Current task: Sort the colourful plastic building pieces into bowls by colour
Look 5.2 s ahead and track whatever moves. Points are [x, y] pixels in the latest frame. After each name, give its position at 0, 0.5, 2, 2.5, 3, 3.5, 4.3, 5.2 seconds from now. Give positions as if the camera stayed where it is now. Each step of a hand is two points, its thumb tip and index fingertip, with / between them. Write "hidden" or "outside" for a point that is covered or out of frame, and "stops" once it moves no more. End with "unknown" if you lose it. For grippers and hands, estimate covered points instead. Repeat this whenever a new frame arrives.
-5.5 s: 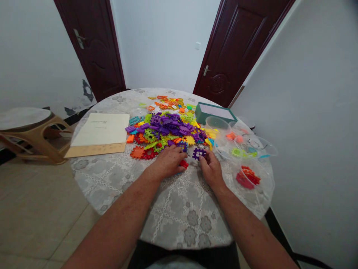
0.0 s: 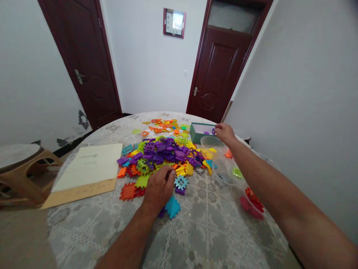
blue solid gear piece: [172, 207] [172, 207] [185, 180] [181, 173] [165, 164] [168, 166] [176, 171] [179, 172]
blue open gear piece: [181, 182] [181, 182] [176, 179] [173, 171] hidden hidden [171, 170] hidden
lime green open gear piece: hidden hidden hidden hidden hidden [180, 185] [188, 169] [238, 154]
left hand: [174, 172]/[175, 173] [173, 171]/[175, 172] [177, 174]/[179, 168] [178, 177]/[177, 164] [166, 167]/[161, 156] [169, 170]/[167, 158] [176, 174]/[174, 162] [180, 176]/[178, 163]
right hand: [214, 131]/[214, 127] [185, 186]/[184, 178] [188, 182]/[187, 178] [189, 180]/[188, 173] [172, 202]/[165, 193] [186, 187]/[185, 190] [196, 172]/[193, 176] [249, 162]/[247, 162]

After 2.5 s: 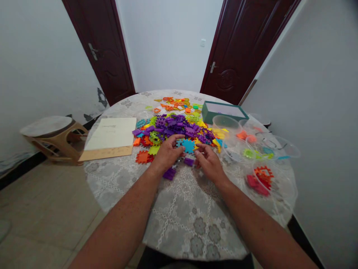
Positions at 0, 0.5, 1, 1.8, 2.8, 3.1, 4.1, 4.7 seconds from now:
blue solid gear piece: [189, 146] [174, 136] [177, 138] [184, 144] [186, 145] [191, 149] [201, 167] [197, 168]
blue open gear piece: [181, 144] hidden hidden [179, 143] hidden hidden [196, 160] [194, 161]
lime green open gear piece: hidden hidden [187, 159] [196, 146] [250, 134] [255, 152] stops
left hand: [186, 149]/[186, 137] [174, 138]/[170, 128] [177, 142]/[176, 131] [184, 147]/[183, 136] [187, 148]/[186, 137] [192, 152]/[192, 141] [196, 163]/[199, 152] [195, 163]/[197, 154]
right hand: [196, 153]/[195, 147] [179, 170]/[173, 162] [192, 159]/[191, 161] [203, 146]/[200, 150] [264, 140]/[260, 141] [262, 145]/[259, 142] [203, 169]/[204, 170] [199, 172]/[199, 170]

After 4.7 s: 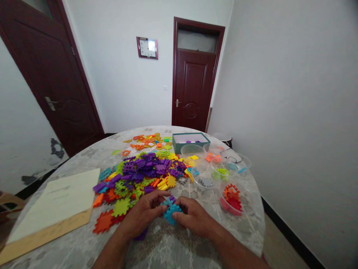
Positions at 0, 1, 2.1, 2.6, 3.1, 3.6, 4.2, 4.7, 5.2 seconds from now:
blue solid gear piece: [172, 214] [176, 208] [236, 169] stops
blue open gear piece: [168, 205] [174, 205] [234, 167] hidden hidden hidden hidden hidden hidden
purple ridged block: [172, 199] [172, 199] [172, 199] [172, 199] [172, 206] [168, 213] [177, 194] [178, 195] [184, 145]
purple ridged block: [142, 234] [142, 234] [142, 234] [142, 234] [144, 235] [147, 232] [173, 202] [174, 201] [182, 150]
left hand: [167, 209]/[170, 196] [170, 205]/[172, 196] [163, 193]/[163, 192] [147, 186]/[149, 183] [146, 243]/[146, 226] [148, 244]/[147, 230] [172, 209]/[170, 196] [163, 205]/[162, 196] [150, 199]/[153, 196]
right hand: [174, 219]/[173, 215] [179, 208]/[179, 205] [246, 161]/[243, 157] [175, 215]/[172, 203] [173, 213]/[174, 206] [172, 219]/[169, 215] [179, 205]/[172, 194] [173, 199]/[173, 201] [179, 151]/[181, 150]

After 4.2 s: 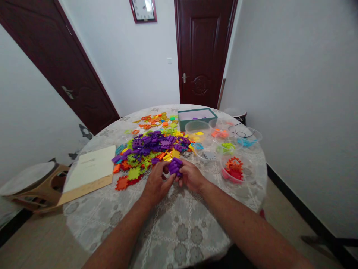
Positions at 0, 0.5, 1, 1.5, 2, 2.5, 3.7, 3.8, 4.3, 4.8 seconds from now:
purple ridged block: [177, 164] [178, 165] [184, 120] [186, 118] hidden hidden hidden hidden hidden hidden
purple ridged block: [174, 170] [174, 169] [183, 125] [188, 119] hidden hidden hidden hidden hidden hidden
yellow gear piece: [175, 155] [175, 155] [175, 155] [175, 155] [175, 155] [176, 158] [177, 161] [177, 162] [165, 162] [158, 162]
left hand: [173, 175]/[170, 165] [164, 172]/[164, 165] [153, 167]/[156, 165] [153, 168]/[156, 166] [149, 164]/[152, 163] [150, 165]/[153, 164] [153, 165]/[156, 164] [153, 165]/[156, 164] [159, 168]/[159, 162] [153, 165]/[154, 159]
right hand: [178, 172]/[172, 164] [172, 168]/[174, 169] [180, 126]/[182, 125] [184, 107]/[186, 109] [169, 140]/[165, 138] [176, 163]/[172, 155] [177, 165]/[179, 158] [177, 166]/[179, 159] [167, 168]/[164, 158] [166, 166]/[163, 160]

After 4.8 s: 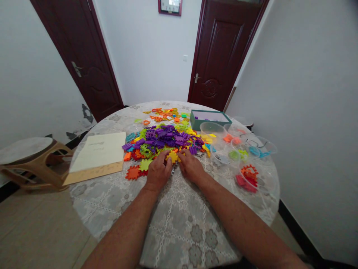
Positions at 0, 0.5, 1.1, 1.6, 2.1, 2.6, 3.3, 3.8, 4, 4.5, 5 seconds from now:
yellow gear piece: [173, 157] [175, 157] [181, 159] [213, 128] [209, 135] stops
yellow ridged block: [184, 157] [186, 158] [183, 157] [214, 126] [209, 132] stops
silver open gear piece: [173, 170] [173, 170] [173, 170] [173, 170] [173, 170] [171, 177] [176, 181] [179, 183] stops
grey open gear piece: hidden hidden hidden [184, 163] [184, 163] [184, 163] [183, 167] [182, 169] [187, 164] [188, 170] [188, 170]
left hand: [169, 159]/[171, 152] [171, 160]/[173, 152] [175, 160]/[178, 155] [167, 156]/[170, 154] [156, 153]/[159, 148] [154, 152]/[158, 149] [169, 169]/[169, 168] [171, 165]/[175, 161] [178, 169]/[181, 160] [181, 172]/[184, 164] [180, 171]/[183, 165]
right hand: [180, 162]/[176, 155] [189, 156]/[184, 157] [182, 161]/[179, 155] [216, 128]/[215, 124] [192, 149]/[187, 148] [176, 183]/[174, 176] [178, 170]/[176, 163] [190, 172]/[189, 170] [193, 166]/[193, 166] [194, 165]/[191, 163] [197, 172]/[198, 170]

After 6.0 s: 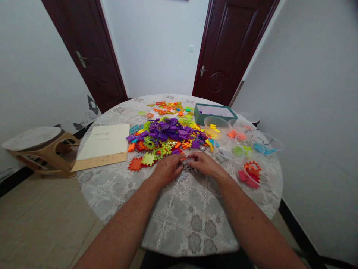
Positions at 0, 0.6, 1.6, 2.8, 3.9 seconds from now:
silver open gear piece: hidden [182, 175] [223, 137] [223, 149] hidden
grey open gear piece: [186, 161] [197, 152] [222, 136] [223, 147] hidden
orange open gear piece: [182, 158] [182, 158] [182, 158] [188, 167] [221, 144]
small purple block: [176, 152] [176, 152] [176, 152] [185, 163] [187, 162]
left hand: [180, 167]/[186, 157] [182, 183]/[184, 169] [172, 152]/[172, 151] [184, 170]/[188, 162] [184, 165]/[186, 164]
right hand: [189, 164]/[188, 160] [197, 151]/[196, 152] [224, 140]/[225, 133] [190, 169]/[189, 165] [228, 139]/[224, 135]

